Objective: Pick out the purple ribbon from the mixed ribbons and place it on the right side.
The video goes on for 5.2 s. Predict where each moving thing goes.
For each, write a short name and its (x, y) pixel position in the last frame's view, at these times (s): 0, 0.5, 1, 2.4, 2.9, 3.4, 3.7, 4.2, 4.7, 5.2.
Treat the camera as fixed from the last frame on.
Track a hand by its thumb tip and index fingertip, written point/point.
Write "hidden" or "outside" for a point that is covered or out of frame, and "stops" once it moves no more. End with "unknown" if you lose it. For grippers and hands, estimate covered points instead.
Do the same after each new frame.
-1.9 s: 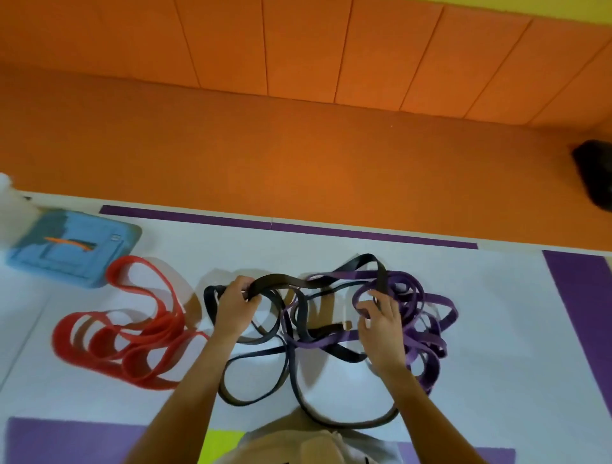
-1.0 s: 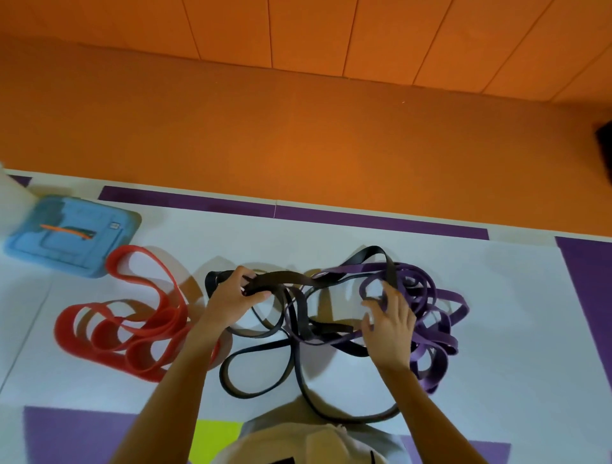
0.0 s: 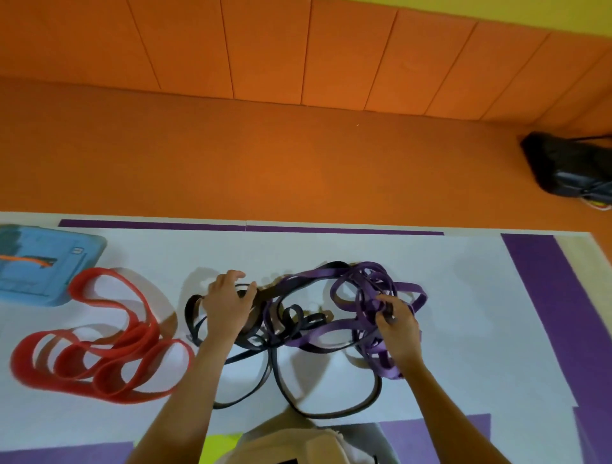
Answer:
purple ribbon bundle: (373, 308) (380, 311) (379, 311) (378, 312) (378, 312) (378, 312) (374, 303) (367, 302) (360, 298) (361, 298)
black ribbon bundle: (277, 327) (282, 329) (280, 332) (270, 339) (275, 340) (308, 327) (332, 321) (307, 323) (300, 332) (286, 328)
left hand: (252, 284)/(244, 278) (287, 328)/(292, 325) (271, 325)/(276, 312) (224, 339)/(221, 317) (240, 324)/(237, 313) (271, 305)/(277, 298) (277, 323)/(266, 325) (279, 298)/(268, 301) (265, 296)/(263, 291) (294, 327)/(297, 316)
right hand: (381, 315)/(377, 299) (382, 314)/(383, 297) (379, 321)/(376, 305) (308, 346)/(300, 333) (321, 316)/(315, 316) (332, 299)/(332, 296) (365, 283)/(363, 283) (311, 337)/(308, 319) (306, 332)/(298, 322) (288, 286)/(281, 296)

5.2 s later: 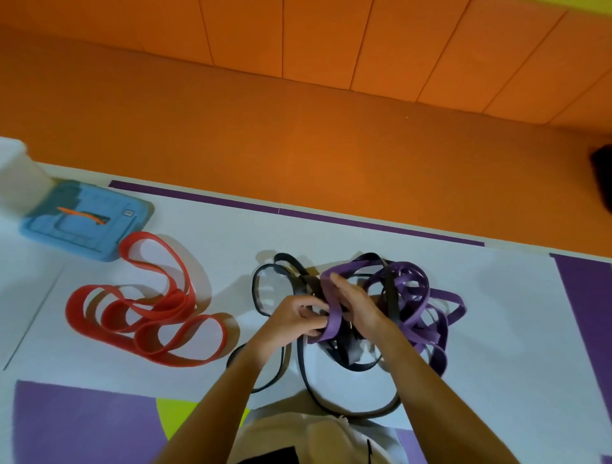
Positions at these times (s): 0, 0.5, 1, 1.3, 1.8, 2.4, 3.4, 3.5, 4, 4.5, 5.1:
purple ribbon bundle: (406, 304) (407, 307) (416, 320) (409, 320) (416, 312) (422, 313) (418, 319) (417, 320) (412, 318) (407, 317) (412, 310)
black ribbon bundle: (320, 320) (326, 316) (310, 307) (300, 307) (300, 310) (299, 312) (310, 317) (309, 317) (301, 320) (304, 320) (300, 325)
left hand: (329, 321)/(333, 310) (335, 342)/(333, 306) (286, 287)/(275, 299) (260, 297)/(251, 298) (356, 355)/(347, 325) (380, 340)/(374, 319) (354, 320)/(352, 313) (345, 321)/(344, 315) (315, 326)/(334, 306) (302, 334)/(314, 313) (308, 346)/(304, 325)
right hand: (327, 279)/(317, 287) (390, 305)/(389, 297) (459, 315)/(450, 301) (445, 314)/(431, 299) (387, 301)/(383, 278) (385, 311)/(386, 310) (370, 338)/(372, 339) (356, 345)/(360, 353) (362, 323)/(369, 323) (445, 302)/(438, 276) (391, 341)/(414, 310)

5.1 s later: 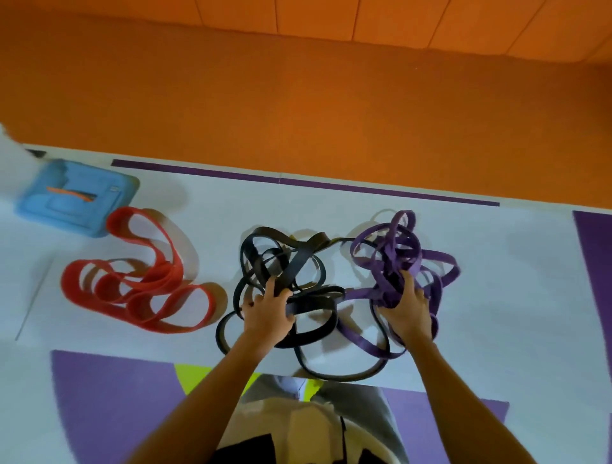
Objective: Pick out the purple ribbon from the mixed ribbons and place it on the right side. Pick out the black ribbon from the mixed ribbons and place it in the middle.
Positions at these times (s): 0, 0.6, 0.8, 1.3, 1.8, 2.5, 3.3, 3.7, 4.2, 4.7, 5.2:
purple ribbon bundle: (397, 273) (444, 281) (447, 284) (452, 283) (509, 278) (496, 240) (151, 291) outside outside outside outside
left hand: (292, 311)/(289, 291) (387, 313)/(398, 269) (402, 310)/(406, 260) (417, 295)/(431, 272) (455, 280)/(470, 265) (429, 240)/(432, 220) (165, 303)/(140, 284) outside outside outside outside
right hand: (377, 304)/(402, 273) (443, 323)/(460, 277) (450, 332)/(462, 288) (433, 339)/(451, 297) (476, 308)/(503, 274) (485, 259)/(487, 213) (217, 284)/(183, 240) outside outside outside outside

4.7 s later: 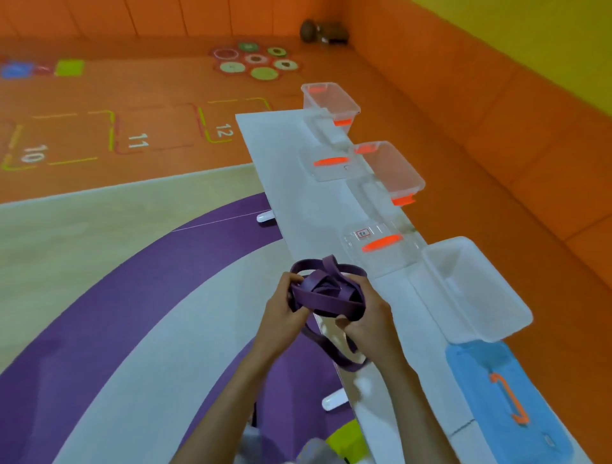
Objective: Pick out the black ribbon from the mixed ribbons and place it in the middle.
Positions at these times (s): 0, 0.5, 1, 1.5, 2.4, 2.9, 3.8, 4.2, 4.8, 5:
purple ribbon bundle: (327, 290) (320, 213) (329, 184) (321, 208) (320, 203) stops
left hand: (314, 302)/(307, 287) (310, 198)/(304, 188) (319, 169)/(321, 157) (305, 196)/(318, 183) (308, 197)/(322, 196) (328, 254)/(336, 257) outside outside outside outside
right hand: (337, 323)/(341, 277) (319, 223)/(330, 193) (320, 179)/(339, 165) (307, 201)/(335, 197) (316, 213)/(326, 214) (334, 287)/(344, 289) outside outside outside outside

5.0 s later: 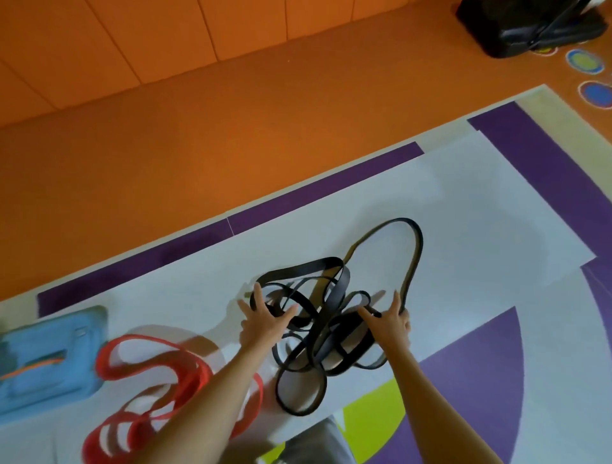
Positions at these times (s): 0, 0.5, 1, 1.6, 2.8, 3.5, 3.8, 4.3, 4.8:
black ribbon bundle: (325, 316) (301, 315) (297, 333) (316, 326) (306, 342) (211, 338) outside outside outside
left hand: (295, 305)/(256, 282) (272, 320)/(264, 289) (311, 324)/(270, 295) (332, 322)/(277, 297) (314, 356)/(281, 327) (210, 372)/(157, 348) outside outside unknown
right hand: (356, 306)/(397, 293) (317, 319)/(324, 301) (300, 345)/(312, 322) (363, 277)/(366, 251) (329, 335)/(316, 325) (186, 347)/(164, 341) outside outside unknown

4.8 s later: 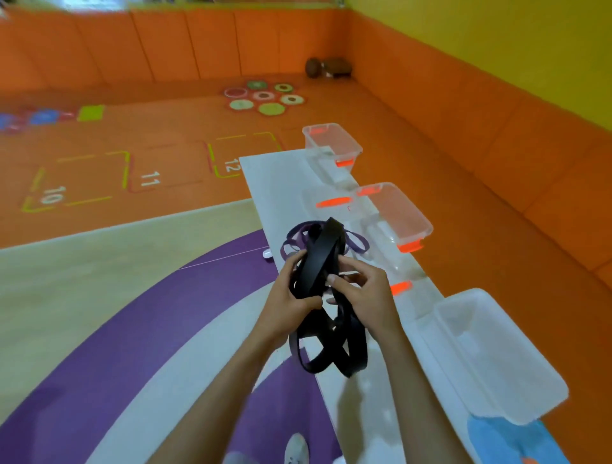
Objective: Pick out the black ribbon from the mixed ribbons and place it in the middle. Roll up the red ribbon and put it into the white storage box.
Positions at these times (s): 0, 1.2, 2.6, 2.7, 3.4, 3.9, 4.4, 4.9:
black ribbon bundle: (325, 292) (281, 159) (283, 190) (284, 191) (285, 182) (285, 182) hidden hidden
left hand: (319, 305)/(315, 253) (271, 129)/(276, 109) (275, 166)/(288, 156) (274, 166)/(289, 158) (284, 174)/(299, 175) (284, 258)/(298, 260) (357, 419)/(389, 432) outside
right hand: (331, 278)/(330, 261) (278, 125)/(279, 118) (284, 171)/(295, 170) (284, 174)/(294, 173) (288, 190)/(297, 192) (281, 290)/(296, 298) outside outside

